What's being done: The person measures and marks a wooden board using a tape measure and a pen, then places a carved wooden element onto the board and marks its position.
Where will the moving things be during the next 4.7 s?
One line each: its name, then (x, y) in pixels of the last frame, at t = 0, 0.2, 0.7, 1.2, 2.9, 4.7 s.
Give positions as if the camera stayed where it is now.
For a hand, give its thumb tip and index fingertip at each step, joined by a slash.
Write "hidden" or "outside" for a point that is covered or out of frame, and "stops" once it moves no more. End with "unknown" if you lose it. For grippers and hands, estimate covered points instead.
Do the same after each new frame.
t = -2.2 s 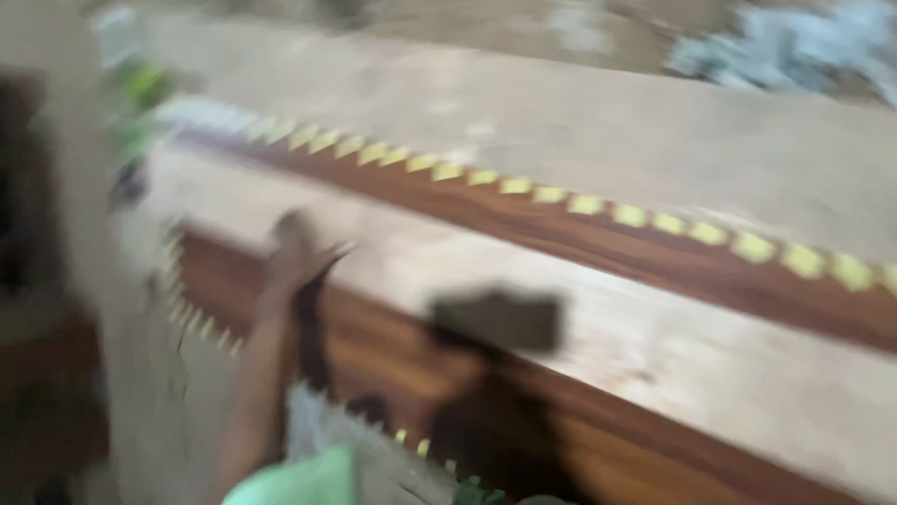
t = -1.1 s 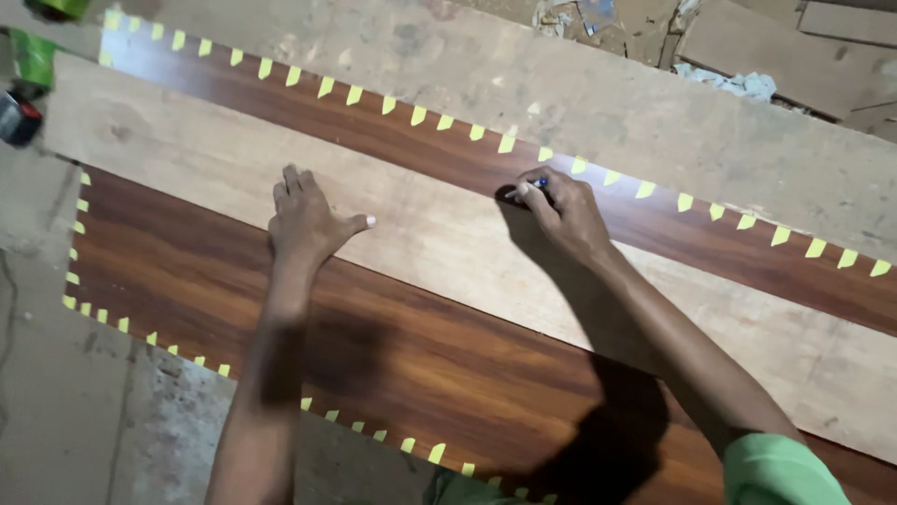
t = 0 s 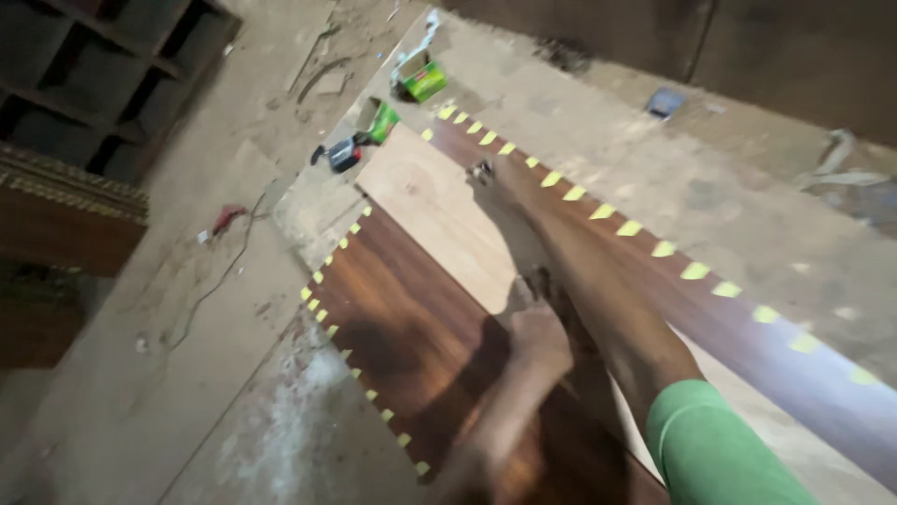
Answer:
long pale plywood strip: (589, 337) (684, 437) (686, 435) (637, 435) outside outside
blue and white pen: (481, 171) (653, 294) (650, 276) (479, 191) outside outside
left hand: (576, 344)/(550, 276) (602, 346)/(557, 271) (622, 366)/(567, 284) (564, 387)/(538, 334) outside/(859, 489) outside
right hand: (480, 174)/(486, 176) (658, 299)/(647, 291) (641, 281)/(655, 288) (483, 190)/(492, 195) outside outside

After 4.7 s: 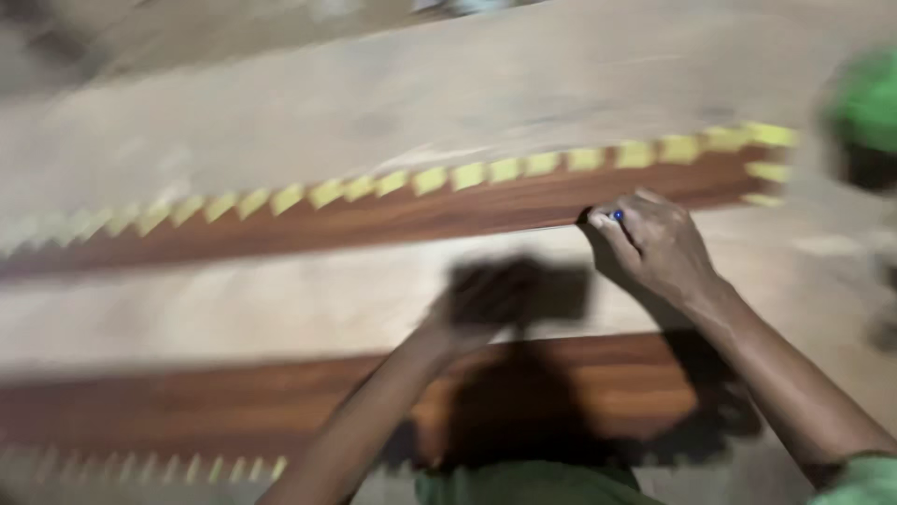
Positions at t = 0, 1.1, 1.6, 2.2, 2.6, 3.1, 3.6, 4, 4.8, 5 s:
long pale plywood strip: (280, 306) (251, 303) (346, 263) (352, 247) (332, 240) (275, 425) (439, 453) (540, 371) (564, 357) (550, 367)
blue and white pen: (611, 216) (525, 202) (255, 210) (505, 146) (549, 127) (521, 442) outside outside (627, 465) (607, 459)
left hand: (512, 313)/(525, 302) (511, 288)/(525, 265) (512, 269)/(511, 253) (254, 305)/(214, 219) (248, 288)/(200, 226) (170, 425)/(158, 414) (389, 435)/(378, 430) (586, 339)/(578, 325) (582, 128)/(568, 80) (541, 61)/outside
right hand: (592, 222)/(592, 220) (517, 212)/(527, 210) (260, 222)/(265, 210) (504, 256)/(495, 151) (537, 229)/(537, 139) (522, 475)/(526, 467) outside outside (597, 476)/(610, 460) (588, 465)/(599, 450)

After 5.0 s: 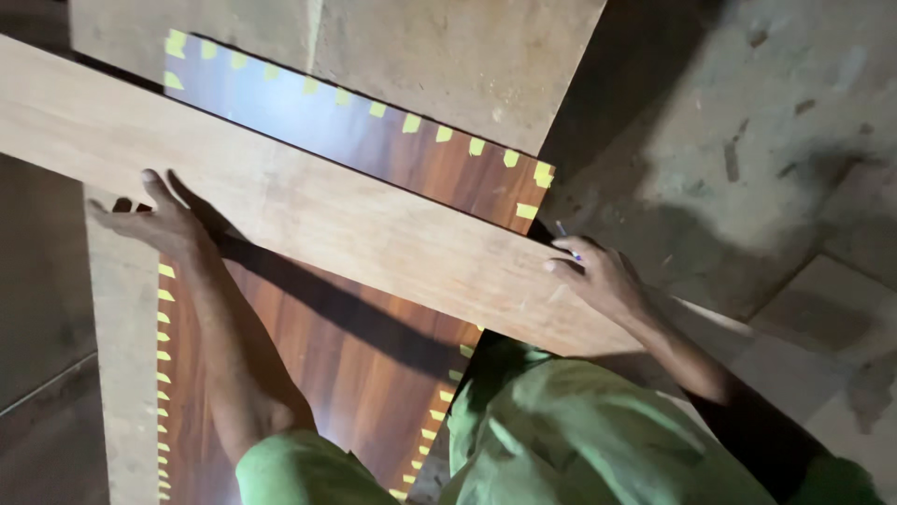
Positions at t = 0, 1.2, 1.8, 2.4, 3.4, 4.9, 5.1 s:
long pale plywood strip: (421, 252) (407, 248) (383, 223) (364, 213) (365, 213) (399, 248) (398, 247)
blue and white pen: (569, 241) (550, 226) (571, 237) (598, 228) (598, 231) (569, 252) (571, 252)
left hand: (148, 162)/(81, 189) (154, 181)/(107, 208) (167, 173)/(111, 187) (187, 173)/(136, 196) (188, 171)/(138, 194) (168, 202)/(120, 225) (168, 202)/(124, 224)
right hand: (554, 265)/(562, 242) (548, 245)/(541, 234) (558, 237)/(556, 226) (583, 231)/(579, 219) (585, 237)/(581, 225) (558, 254)/(554, 243) (556, 252)/(554, 243)

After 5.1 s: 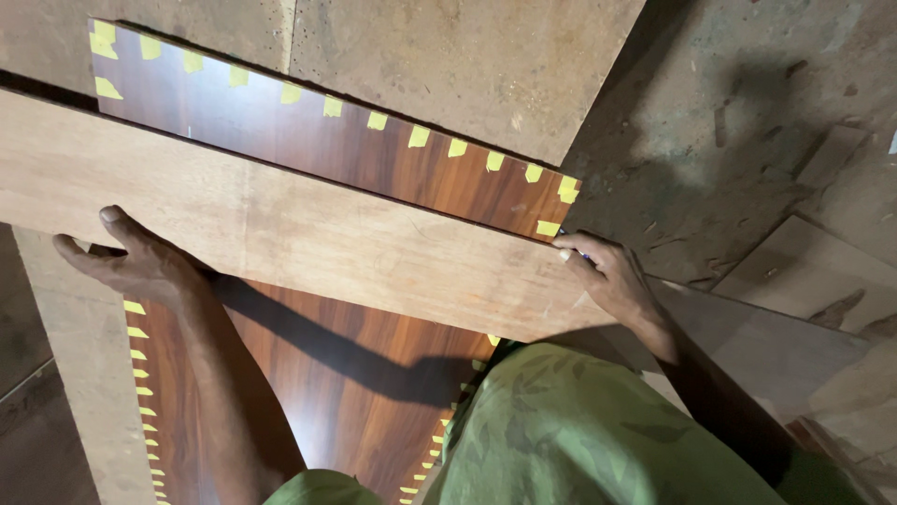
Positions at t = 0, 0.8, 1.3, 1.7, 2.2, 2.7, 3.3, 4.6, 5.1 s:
long pale plywood strip: (392, 252) (404, 257) (422, 255) (421, 228) (433, 214) (430, 208) (440, 196) (514, 352) (558, 464)
blue and white pen: (580, 254) (585, 249) (520, 226) (489, 195) (305, 110) (230, 84) (608, 164) (597, 275) outside
left hand: (111, 212)/(59, 237) (116, 212)/(67, 240) (322, 198)/(267, 184) (327, 179)/(276, 167) (327, 172)/(276, 156) (326, 170)/(273, 155) (331, 166)/(279, 150) outside outside
right hand: (565, 255)/(561, 242) (576, 258)/(571, 237) (519, 230)/(515, 224) (477, 192)/(467, 189) (308, 125)/(313, 118) (256, 103)/(265, 97) (601, 187)/(583, 182) (645, 279)/(599, 286) outside

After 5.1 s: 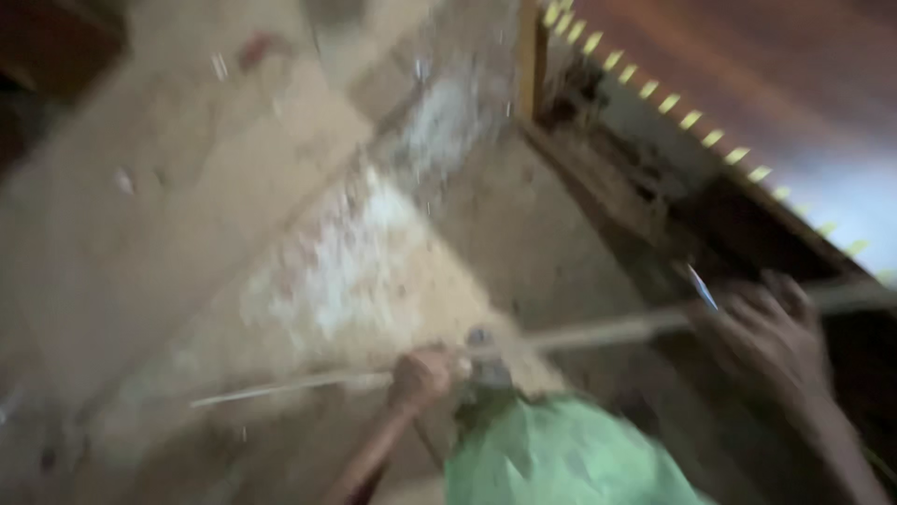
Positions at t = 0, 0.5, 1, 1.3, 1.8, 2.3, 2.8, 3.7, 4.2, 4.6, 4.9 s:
long pale plywood strip: (512, 348) (373, 311) (402, 248) (396, 264) (393, 230) stops
blue and white pen: (702, 289) (514, 216) (516, 205) (521, 274) (521, 297) (682, 401) outside outside outside outside outside
left hand: (461, 364)/(457, 357) (340, 327)/(335, 322) (363, 216)/(358, 208) (389, 178)/(386, 176) (417, 223)/(421, 205) (511, 288)/(520, 279) (811, 365)/(823, 366) outside outside outside outside
right hand: (715, 335)/(705, 305) (527, 257)/(515, 234) (504, 231)/(504, 214) (503, 295)/(512, 282) (503, 312)/(513, 298) (664, 413)/(680, 400) outside outside outside outside outside

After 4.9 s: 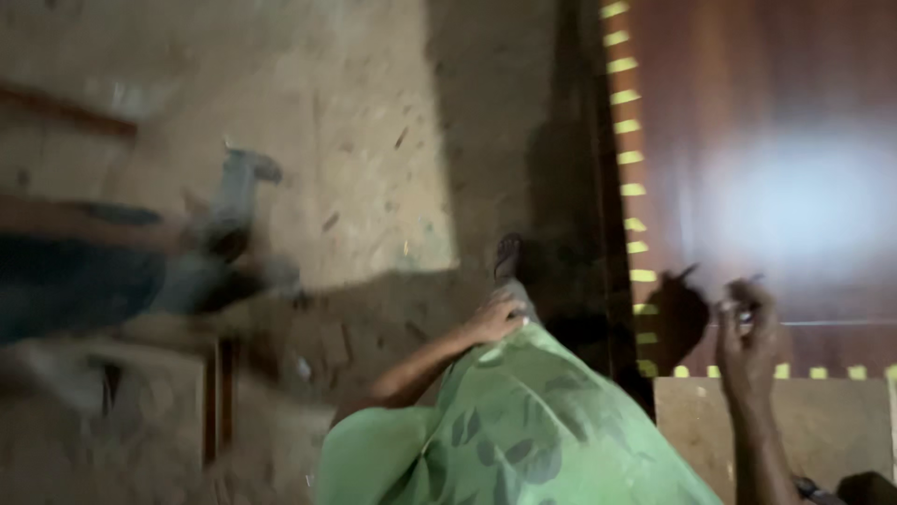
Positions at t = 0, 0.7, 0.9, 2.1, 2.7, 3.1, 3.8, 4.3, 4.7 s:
blue and white pen: (739, 311) (672, 416) (676, 449) (421, 338) (415, 221) hidden hidden hidden (117, 178)
left hand: (533, 320)/(530, 311) (622, 316)/(636, 317) (700, 372)/(723, 373) (659, 392)/(682, 409) (655, 291)/(678, 305) (507, 286)/(507, 306) (398, 211)/(404, 220) (204, 214)/(205, 222) (173, 211)/(178, 221)
right hand: (726, 308)/(740, 291) (654, 408)/(682, 407) (656, 438)/(682, 442) (433, 339)/(437, 345) (415, 217)/(425, 226) (412, 201)/(429, 198) (310, 105)/(307, 109) (188, 112)/(176, 115) (129, 177)/(122, 186)

